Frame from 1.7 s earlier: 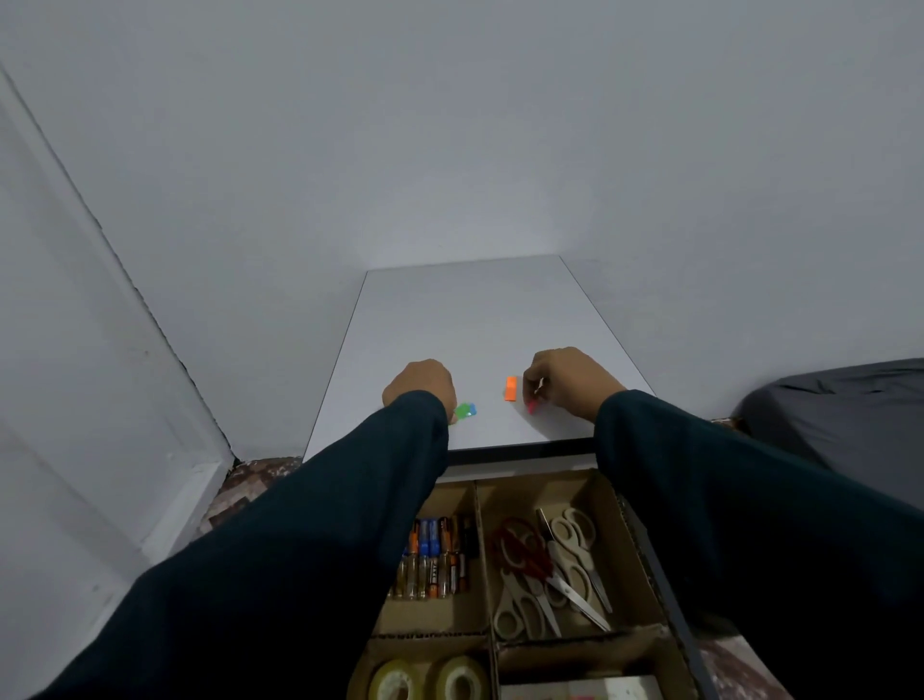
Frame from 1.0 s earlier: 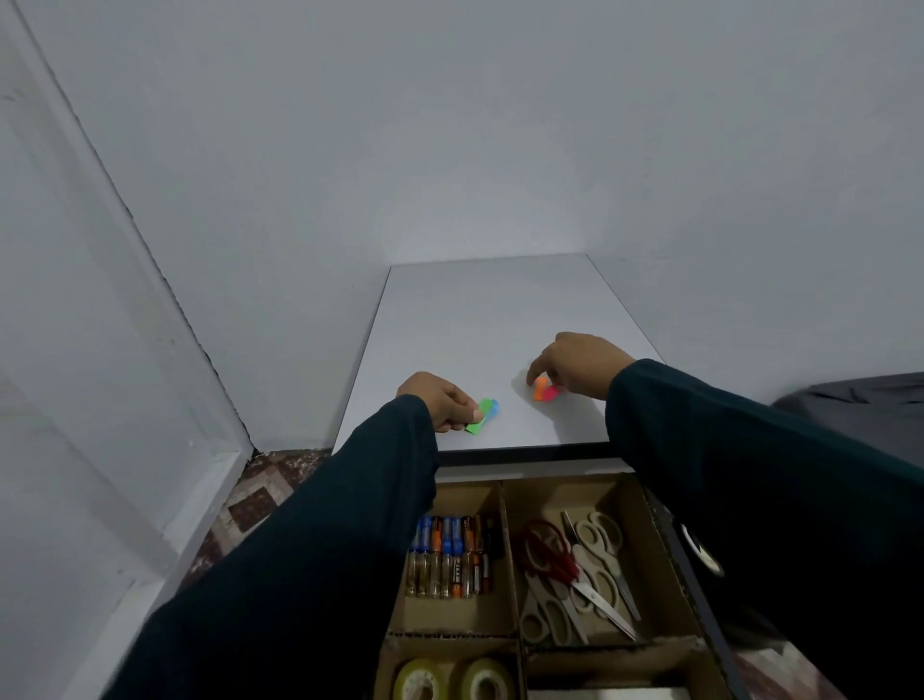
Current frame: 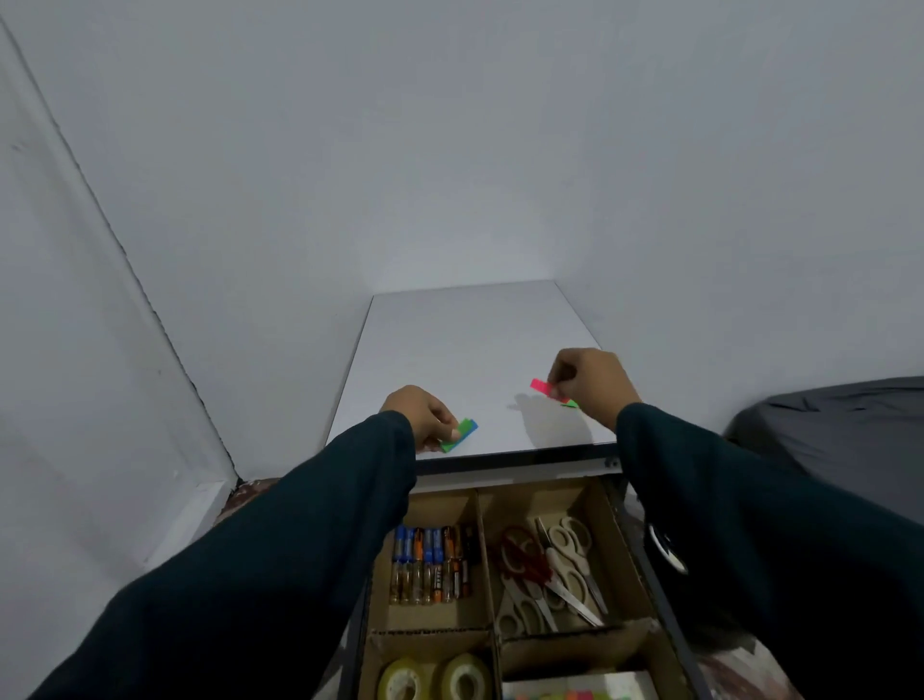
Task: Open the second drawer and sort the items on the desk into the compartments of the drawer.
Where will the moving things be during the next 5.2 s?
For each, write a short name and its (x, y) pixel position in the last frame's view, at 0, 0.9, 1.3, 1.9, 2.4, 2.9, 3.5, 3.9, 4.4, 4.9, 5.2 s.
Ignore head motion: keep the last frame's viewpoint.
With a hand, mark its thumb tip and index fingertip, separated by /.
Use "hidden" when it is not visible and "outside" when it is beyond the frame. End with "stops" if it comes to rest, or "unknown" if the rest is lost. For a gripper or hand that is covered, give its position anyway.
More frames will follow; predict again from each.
green and blue sticky tabs: (461, 433) (567, 400) (563, 398) (514, 397) (483, 414) (466, 414) (450, 420) (458, 437) (464, 449) (478, 560) (482, 639)
pink, orange and yellow sticky tabs: (550, 391) (602, 401) (588, 404) (577, 402) (574, 408) (562, 406) (549, 411) (542, 420) (544, 441) (586, 559) (599, 617)
left hand: (456, 434)/(453, 427) (554, 396)/(559, 386) (549, 392)/(552, 389) (508, 400)/(506, 397) (478, 418)/(476, 414) (462, 419)/(459, 413) (442, 422)/(443, 419) (442, 429)/(445, 425) (451, 450)/(449, 441) (470, 565)/(470, 567) (475, 641)/(474, 640)
right hand: (556, 389)/(552, 387) (604, 409)/(603, 396) (592, 398)/(585, 383) (588, 395)/(578, 382) (595, 400)/(589, 397) (550, 400)/(569, 397) (560, 397)/(555, 401) (563, 405)/(549, 410) (559, 431)/(550, 429) (597, 535)/(589, 546) (612, 599)/(608, 614)

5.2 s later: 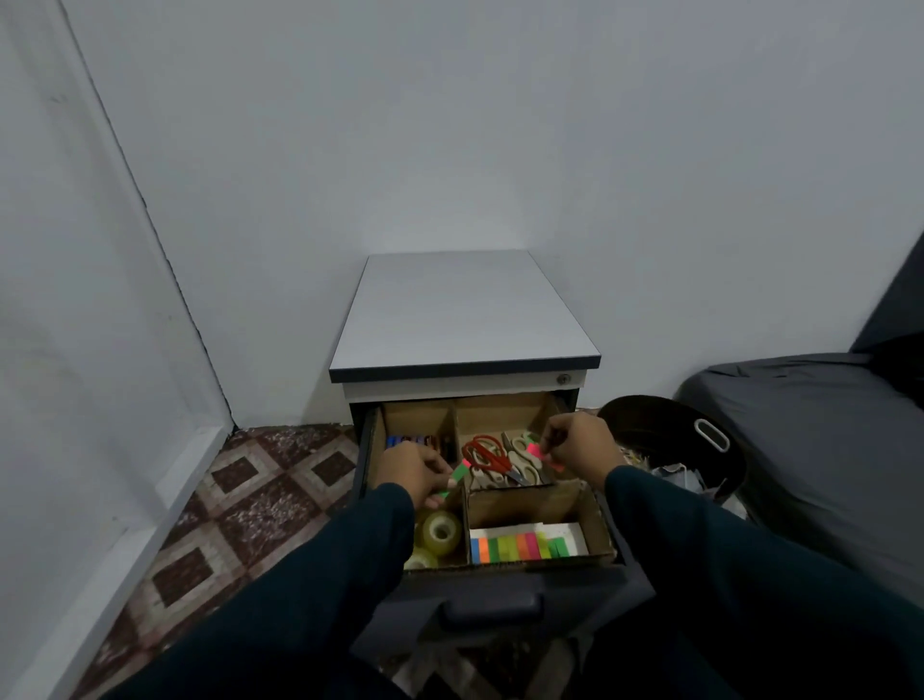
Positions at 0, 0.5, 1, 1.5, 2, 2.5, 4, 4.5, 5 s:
green and blue sticky tabs: (455, 478) (448, 499) (452, 487) (431, 484) (444, 492) (471, 495) (547, 505) (579, 520) (583, 531)
pink, orange and yellow sticky tabs: (539, 453) (563, 507) (565, 532) (568, 537) (571, 542) stops
left hand: (450, 482)/(449, 476) (443, 504)/(443, 497) (449, 491)/(449, 484) (432, 489)/(431, 482) (443, 499)/(442, 493) (470, 500)/(468, 493) (544, 516)/(539, 509) (572, 532)/(568, 526) (564, 521)/(557, 521)
right hand: (550, 453)/(545, 454) (569, 486)/(570, 489) (585, 507)/(581, 507) (581, 504)/(582, 493) (578, 510)/(578, 505) (541, 486)/(536, 486) (578, 479)/(580, 467) (588, 486)/(585, 459) (588, 488)/(585, 463)

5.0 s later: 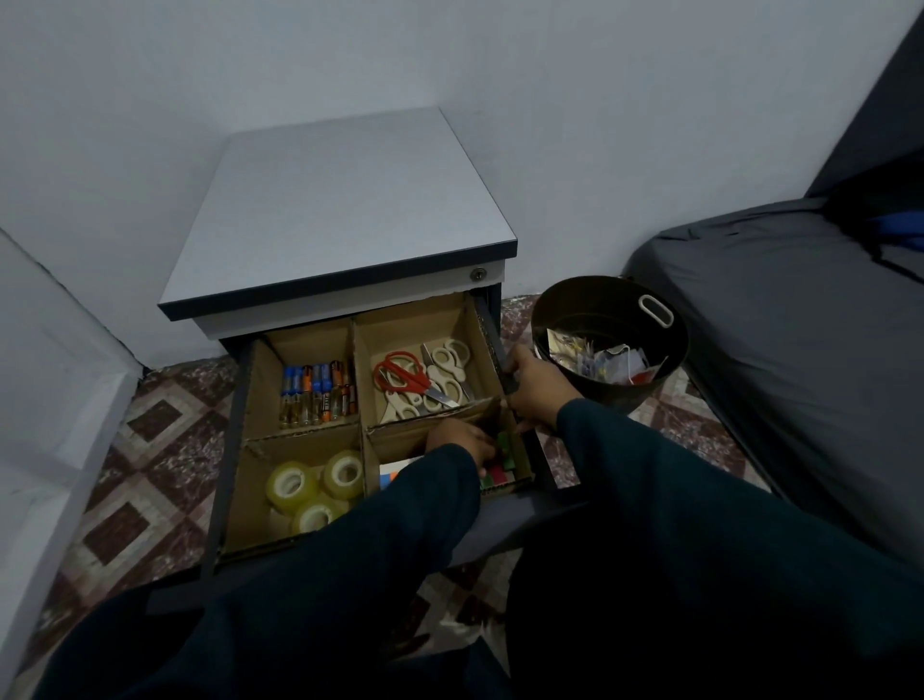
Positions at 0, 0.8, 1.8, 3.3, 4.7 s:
green and blue sticky tabs: (505, 449) (508, 460) (504, 466) (471, 485) hidden
left hand: (486, 438)/(483, 437) (488, 452)/(484, 458) (483, 452)/(491, 439) (371, 483)/(350, 479) (314, 521)/(299, 488)
right hand: (509, 401)/(505, 373) (508, 401)/(503, 372) (506, 402)/(505, 372) (438, 485)/(446, 455) (459, 486)/(437, 460)

